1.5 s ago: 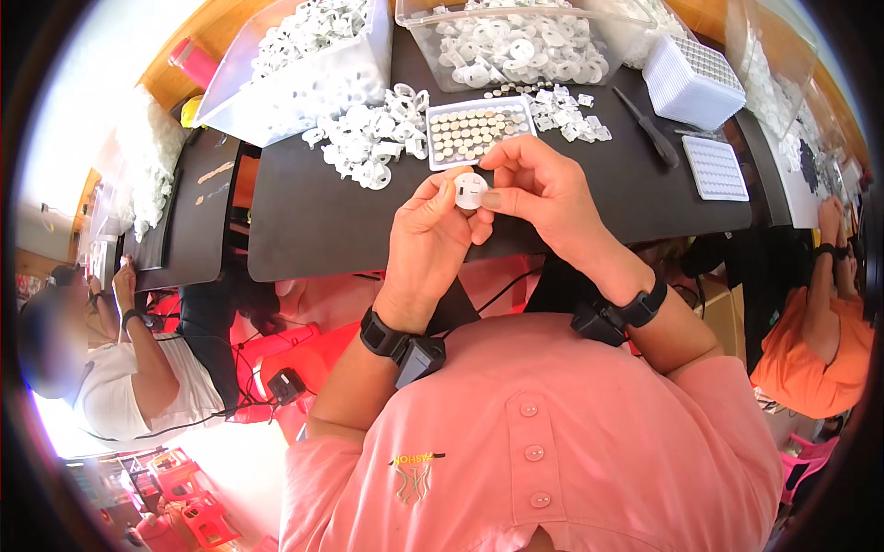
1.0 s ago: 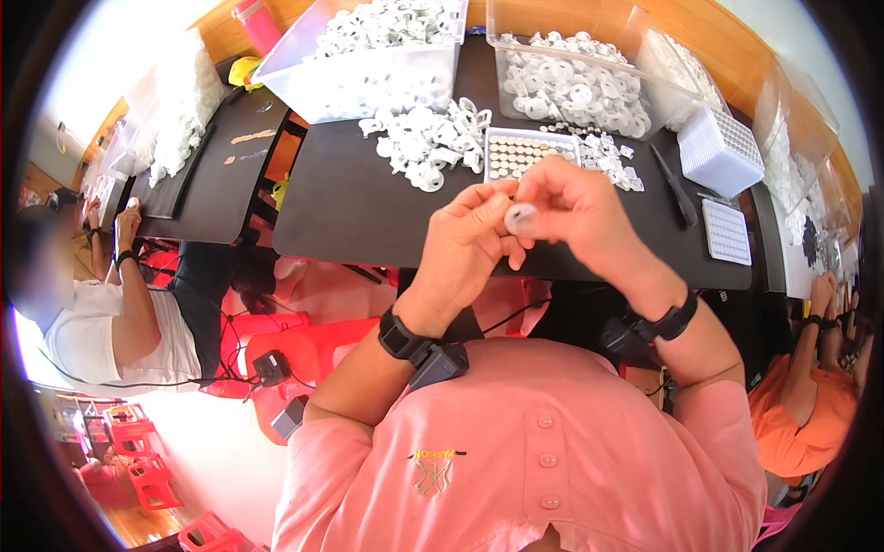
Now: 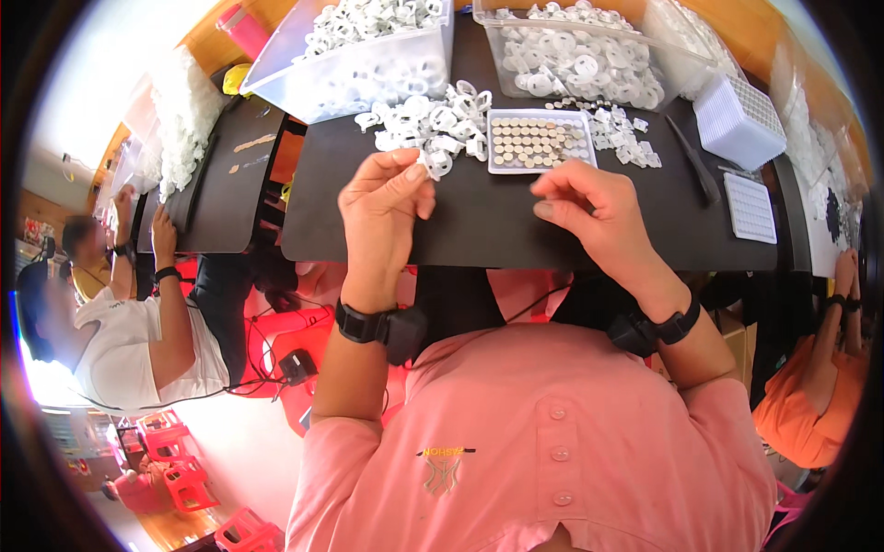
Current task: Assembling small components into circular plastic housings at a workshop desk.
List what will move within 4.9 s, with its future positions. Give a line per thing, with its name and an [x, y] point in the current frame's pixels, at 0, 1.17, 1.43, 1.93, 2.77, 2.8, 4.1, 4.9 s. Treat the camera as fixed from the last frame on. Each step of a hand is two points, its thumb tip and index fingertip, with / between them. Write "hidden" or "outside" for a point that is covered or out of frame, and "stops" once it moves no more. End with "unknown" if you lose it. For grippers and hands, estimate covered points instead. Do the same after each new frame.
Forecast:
white round plastic housing: [425, 166] [523, 201] [500, 185] [506, 191] [503, 187] [501, 184] [504, 175] [516, 180]
left hand: [419, 169]/[417, 157] [499, 201]/[516, 183] [479, 184]/[495, 170] [486, 196]/[503, 175] [479, 184]/[502, 170] [477, 183]/[500, 169] [481, 173]/[497, 160] [495, 175]/[509, 164]
right hand: [543, 211]/[542, 193] [524, 223]/[530, 184] [601, 145]/[606, 127] [581, 120]/[576, 111] [573, 169]/[570, 157] [563, 190]/[558, 176] [487, 256]/[490, 249] [496, 253]/[501, 246]

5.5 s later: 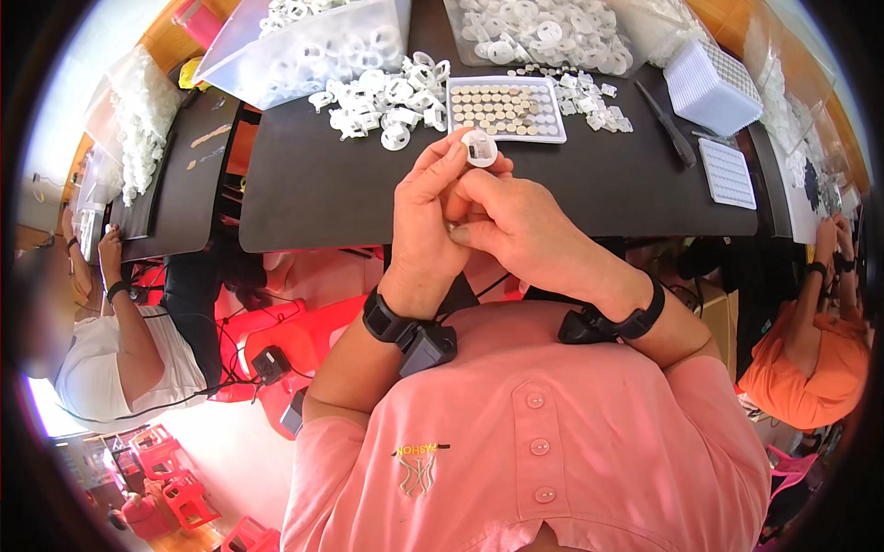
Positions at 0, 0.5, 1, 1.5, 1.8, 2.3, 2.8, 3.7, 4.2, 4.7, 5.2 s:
white round plastic housing: [479, 148] [484, 162] [482, 160] [491, 168] [489, 174] [478, 166] [483, 173] [484, 164] [481, 162] stops
small silver button cell: hidden hidden hidden hidden hidden hidden [527, 111] [487, 164] [484, 162] stops
left hand: [456, 145]/[471, 133] [463, 155]/[488, 144] [464, 156]/[484, 144] [474, 158]/[493, 151] [471, 163]/[492, 154] [453, 155]/[482, 152] [457, 160]/[485, 155] [464, 156]/[487, 151] [465, 154]/[486, 151] [462, 154]/[483, 152] [459, 156]/[475, 150]
right hand: [463, 229]/[472, 215] [502, 167]/[504, 156] [495, 168]/[500, 161] [499, 167]/[510, 163] [498, 171]/[509, 163] [558, 92]/[560, 92] [543, 110]/[541, 108] [501, 168]/[501, 161] [494, 167]/[501, 168] [491, 164]/[501, 166] [485, 160]/[494, 162]

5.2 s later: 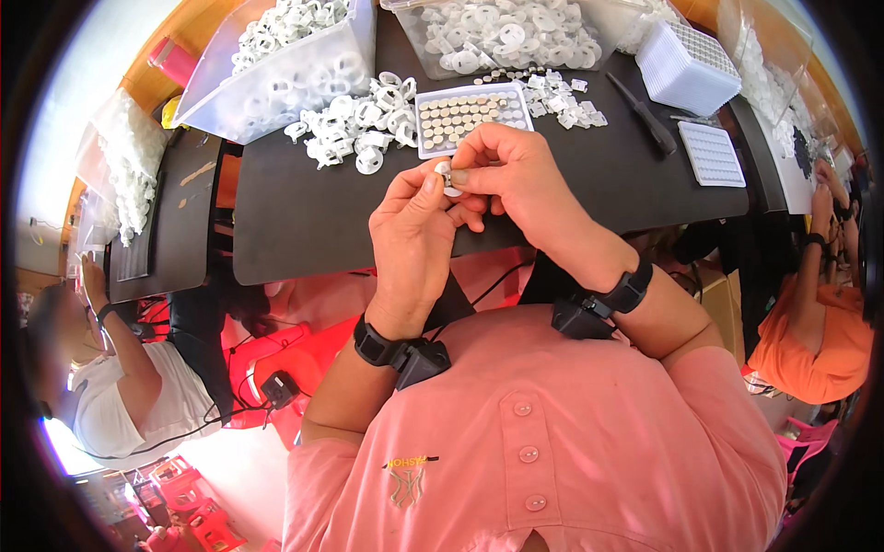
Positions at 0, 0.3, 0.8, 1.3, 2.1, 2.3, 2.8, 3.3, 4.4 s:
white round plastic housing: [447, 178] [449, 179] [457, 176] [452, 195] [470, 198] [475, 199] [473, 204] stops
small white square cover: hidden hidden hidden hidden hidden [604, 128] [604, 128] [607, 148] [605, 158]
small white square cover: hidden hidden hidden hidden hidden hidden [591, 134] [591, 134] [590, 161]
left hand: [429, 174]/[446, 165] [434, 176]/[446, 158] [456, 189]/[456, 152] [476, 199]/[472, 168] [461, 199]/[468, 170] [465, 204]/[474, 171] [469, 212]/[476, 178] stops
right hand: [455, 174]/[465, 175] [455, 176]/[468, 178] [475, 189]/[480, 188] [480, 185]/[485, 187] [582, 138]/[583, 126] [616, 149]/[615, 141] [616, 150]/[612, 143] [614, 153]/[616, 152] [611, 158]/[617, 153]

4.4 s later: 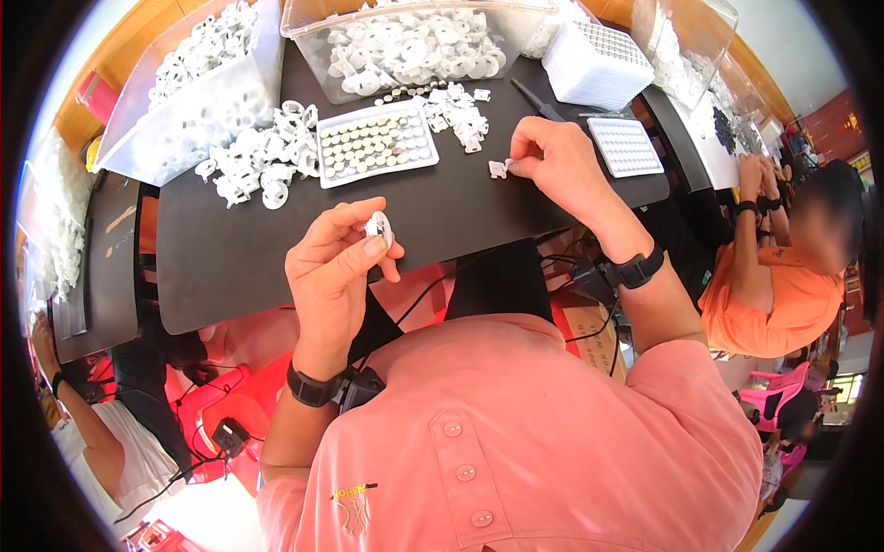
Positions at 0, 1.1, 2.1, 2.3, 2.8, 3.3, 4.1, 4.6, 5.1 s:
white round plastic housing: [378, 230] [379, 230] [363, 225] [354, 223] [353, 219] [352, 217] [354, 218] [361, 218] [363, 218]
small white square cover: [510, 164] [505, 185] [507, 186] [507, 185] [360, 200] [355, 215] [358, 220] [365, 218] [367, 218]
small white square cover: [496, 168] [414, 178] [414, 178] [414, 178] hidden hidden hidden hidden hidden
left hand: [374, 239]/[378, 201] [374, 240]/[378, 201] [344, 229]/[362, 200] [329, 225]/[354, 196] [327, 222]/[345, 194] [327, 217]/[348, 194] [332, 220]/[351, 194] [337, 221]/[356, 196] [339, 220]/[356, 197]
right hand: [518, 163]/[525, 157] [518, 157]/[517, 153] [512, 185]/[506, 182] [510, 186]/[511, 179] [368, 198]/[376, 191] [361, 211]/[373, 207] [377, 212]/[373, 212] stops

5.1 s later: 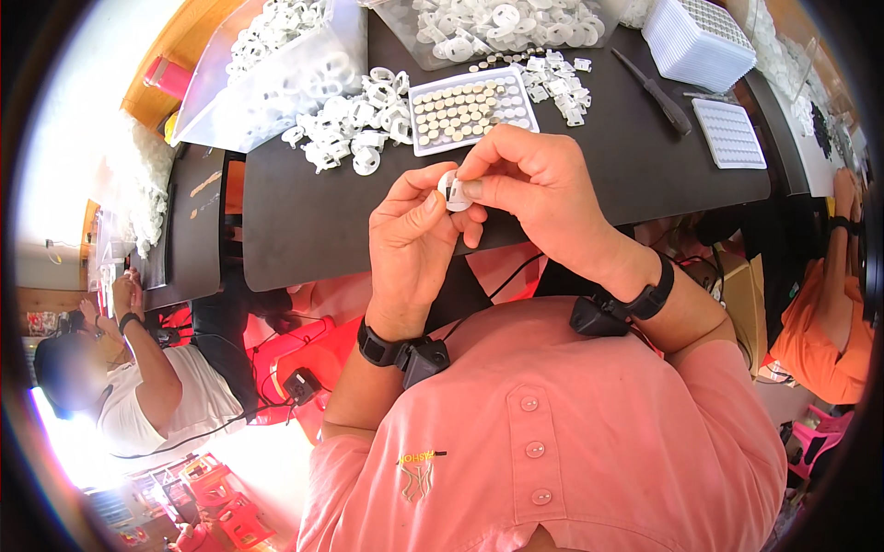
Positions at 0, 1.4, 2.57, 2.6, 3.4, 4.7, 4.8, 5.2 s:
left hand: [430, 192]/[449, 168] [427, 170]/[450, 159] [425, 174]/[450, 161] [424, 173]/[449, 160] [424, 181]/[448, 163] [434, 182]/[457, 170] [433, 183]/[457, 168] [443, 181]/[468, 173]
right hand: [476, 184]/[472, 184] [474, 183]/[458, 173] [467, 190]/[466, 189] [465, 193]/[465, 191] [461, 176]/[458, 176] [474, 180]/[472, 178] [468, 189]/[469, 177] [468, 191]/[468, 167]

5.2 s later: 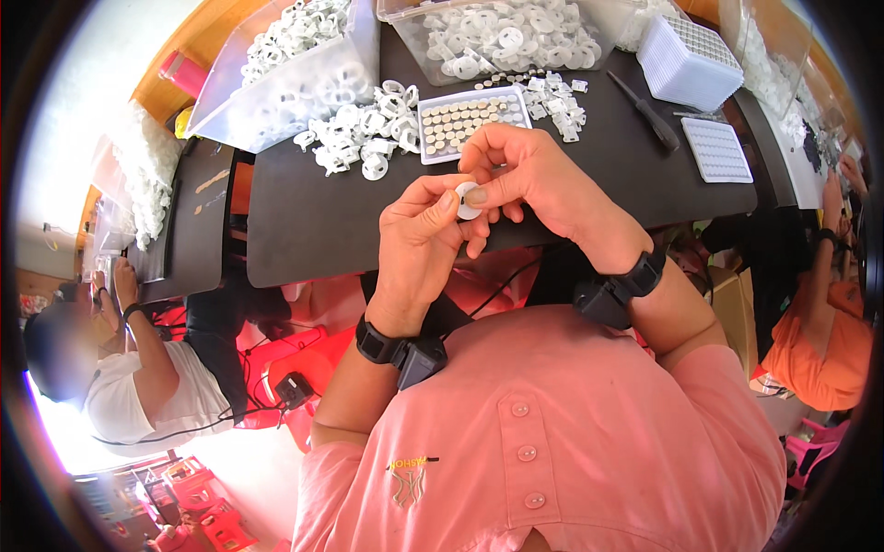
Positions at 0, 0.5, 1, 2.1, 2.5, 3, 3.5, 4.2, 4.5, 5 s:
white round plastic housing: [468, 200] [521, 39] hidden hidden hidden hidden hidden hidden hidden hidden
white round plastic housing: hidden hidden [380, 164] [402, 184] [446, 191] [460, 192] [453, 194] [431, 185] [435, 187] [438, 189]
left hand: [448, 187]/[470, 181] [420, 182]/[435, 166] [388, 171]/[372, 152] [391, 178]/[390, 168] [420, 196]/[430, 167] [435, 196]/[454, 166] [440, 200]/[448, 179] [408, 189]/[432, 174] [411, 190]/[434, 176] [417, 193]/[437, 178]
right hand: [470, 197]/[470, 176] [518, 43]/[514, 29] [483, 204]/[482, 192] [454, 200]/[467, 195] [450, 207]/[447, 169] [463, 217]/[458, 179] [453, 215]/[458, 181] [512, 122]/[512, 113] [512, 137]/[508, 130] [515, 139]/[516, 136]

